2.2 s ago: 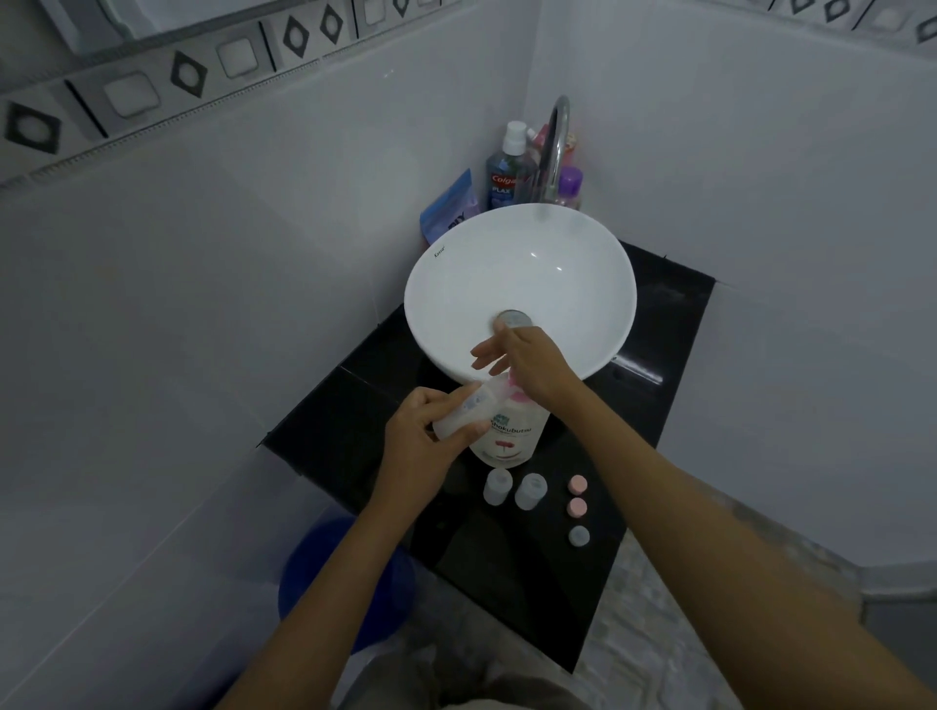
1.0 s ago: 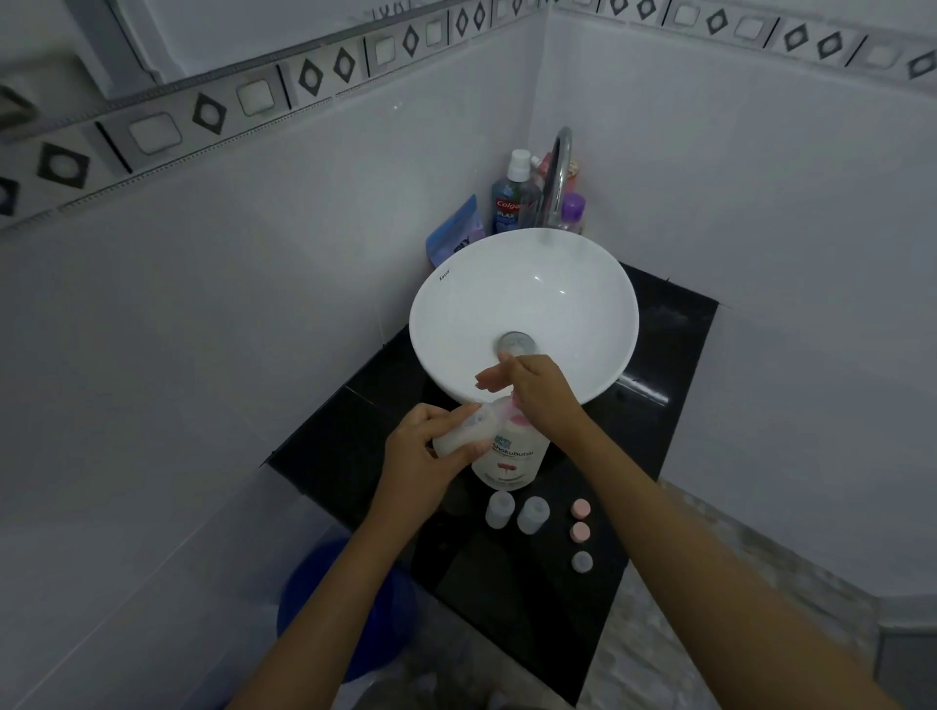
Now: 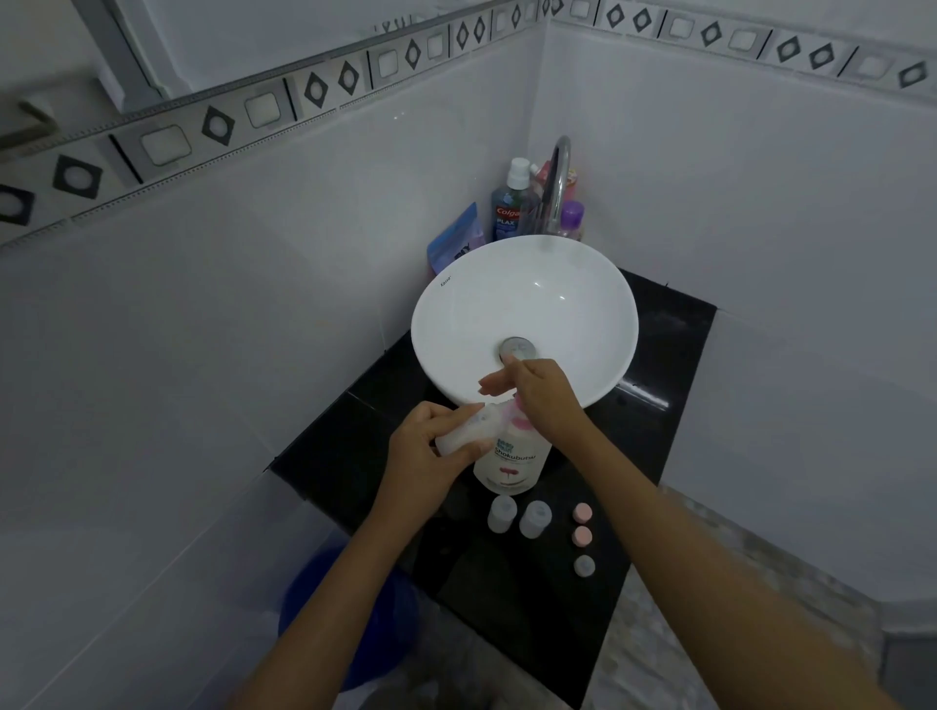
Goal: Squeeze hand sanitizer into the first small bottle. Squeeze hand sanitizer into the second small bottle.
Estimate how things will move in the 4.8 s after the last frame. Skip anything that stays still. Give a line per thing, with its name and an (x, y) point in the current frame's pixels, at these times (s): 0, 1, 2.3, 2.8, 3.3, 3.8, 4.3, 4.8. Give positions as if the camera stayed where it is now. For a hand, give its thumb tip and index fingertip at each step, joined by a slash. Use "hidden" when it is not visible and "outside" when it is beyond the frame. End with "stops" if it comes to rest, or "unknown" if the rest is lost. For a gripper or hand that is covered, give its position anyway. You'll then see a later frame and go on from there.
small translucent bottle: (471, 430) (470, 424) (456, 514) stops
small translucent bottle: (502, 514) (502, 514) (502, 514) (504, 516) (479, 441) (478, 427) stops
left hand: (487, 439)/(478, 399) (486, 435)/(471, 385) (477, 538)/(459, 483) (509, 523)/(498, 492) (497, 443)/(491, 415) (499, 425)/(481, 384) (504, 425)/(489, 399) (507, 426)/(493, 405)

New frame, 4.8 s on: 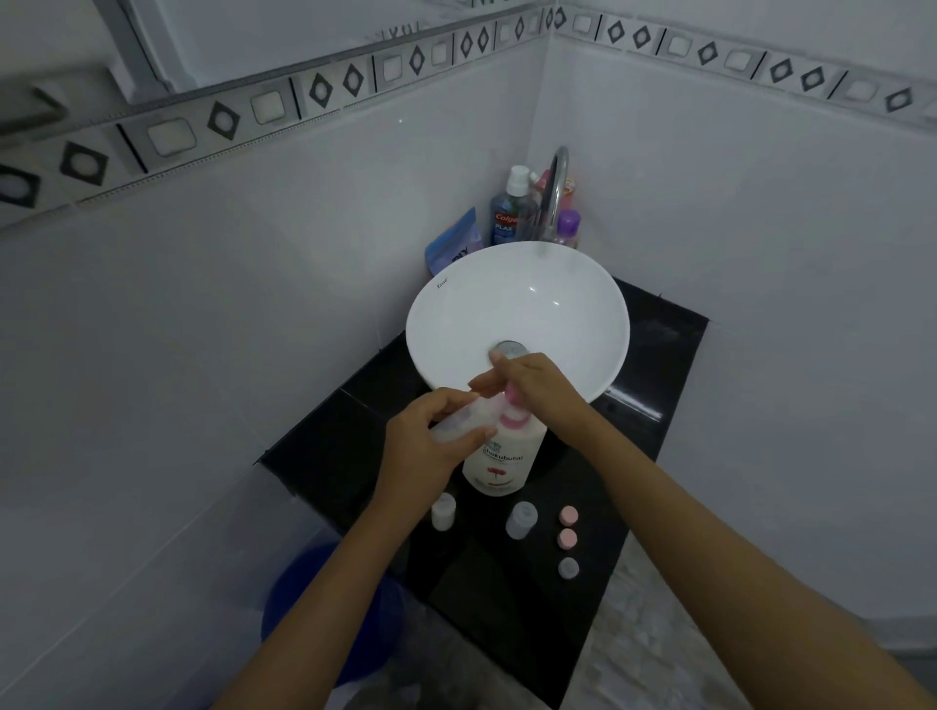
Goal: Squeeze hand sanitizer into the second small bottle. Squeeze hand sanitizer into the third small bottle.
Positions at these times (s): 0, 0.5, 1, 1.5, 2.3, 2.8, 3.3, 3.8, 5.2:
left hand: (495, 424)/(482, 403) (493, 423)/(481, 401) (493, 424)/(482, 401) (492, 423)/(482, 398) (493, 422)/(481, 396) (491, 423)/(481, 395) (489, 428)/(474, 396) (472, 420)/(461, 398) (531, 532)/(518, 489)

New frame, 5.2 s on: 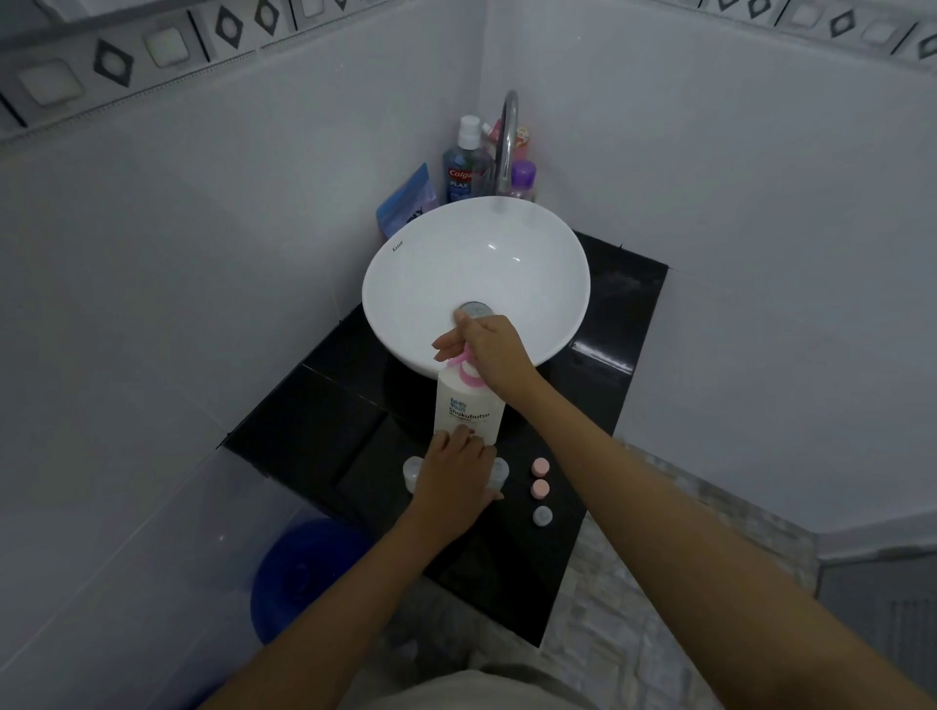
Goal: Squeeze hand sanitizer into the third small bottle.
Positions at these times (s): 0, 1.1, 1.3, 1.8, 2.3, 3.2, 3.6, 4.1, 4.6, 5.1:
small translucent bottle: (496, 474) (425, 381) (424, 379) (425, 378) (425, 379) (423, 375) (422, 369) (418, 376) (417, 383) (419, 385)
left hand: (503, 485)/(489, 445) (449, 384)/(436, 353) (449, 380)/(436, 343) (445, 380)/(437, 356) (446, 380)/(438, 358) (445, 375)/(441, 350) (444, 370)/(439, 342) (442, 381)/(428, 346) (444, 385)/(431, 361) (446, 388)/(433, 361)

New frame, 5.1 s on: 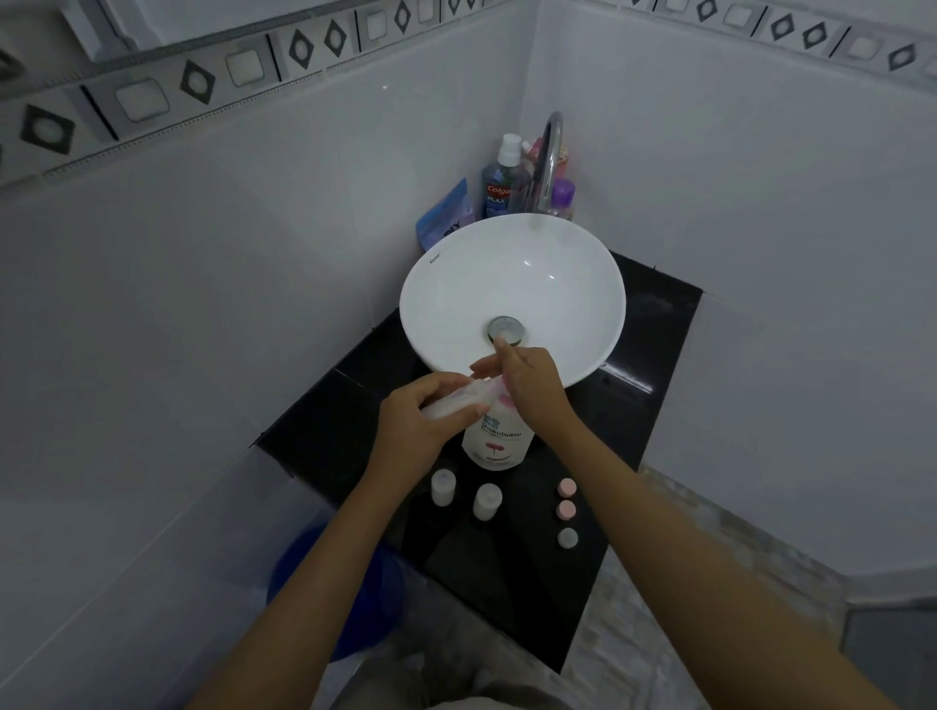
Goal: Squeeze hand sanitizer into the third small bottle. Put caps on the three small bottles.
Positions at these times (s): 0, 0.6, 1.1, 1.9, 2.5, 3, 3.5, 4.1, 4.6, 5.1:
small translucent bottle: (460, 401) (459, 400) (457, 392) (445, 401) (449, 462) (458, 500) (460, 501) (484, 516) (481, 523) (479, 528)
pink bottle cap: (567, 487) (567, 487) (567, 487) (567, 487) (567, 487) (562, 478) (558, 468) (537, 509) (534, 521) (533, 528)
left hand: (485, 405)/(473, 377) (485, 401)/(473, 377) (475, 398)/(465, 371) (457, 406)/(449, 380) (457, 464)/(458, 440) (464, 499)/(467, 474) (467, 501)/(473, 477) (500, 521)/(509, 494) (501, 529)/(509, 499) (498, 535)/(506, 504)
right hand: (497, 339)/(472, 371) (498, 339)/(474, 366) (501, 315)/(473, 350) (508, 317)/(491, 351) (579, 389)/(563, 401) (560, 480)/(576, 488) (562, 464)/(564, 459) (543, 509)/(537, 495) (535, 492)/(538, 526) (537, 505)/(534, 524)

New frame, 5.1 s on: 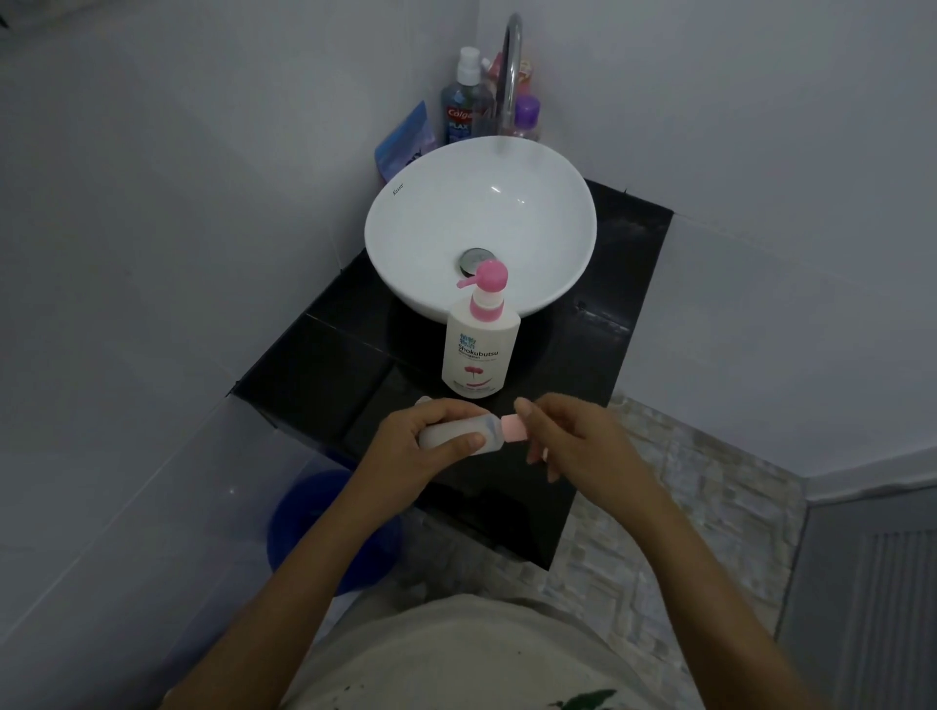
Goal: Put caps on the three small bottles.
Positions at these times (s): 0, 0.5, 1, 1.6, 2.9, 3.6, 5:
small translucent bottle: (472, 419) (472, 419) (472, 419) (472, 419) (471, 416) (445, 402) (455, 432)
small translucent bottle: (461, 435) (461, 439) (465, 453) (474, 462) (504, 422) (504, 422) hidden
pink bottle cap: (512, 427) (513, 432) (514, 447) (517, 453) (509, 413) (509, 413) hidden
pink bottle cap: hidden hidden hidden hidden (546, 426) (547, 393) (508, 420)
left hand: (480, 439)/(486, 412) (479, 442)/(485, 415) (484, 455)/(488, 428) (499, 478)/(494, 446) (479, 420)/(475, 393) (451, 400)/(447, 373) (473, 438)/(483, 408)
right hand: (515, 405)/(514, 425) (513, 437)/(507, 419) (517, 434)/(513, 442) (515, 449)/(508, 442) (541, 406)/(554, 389) (544, 392)/(550, 388) (509, 401)/(503, 414)

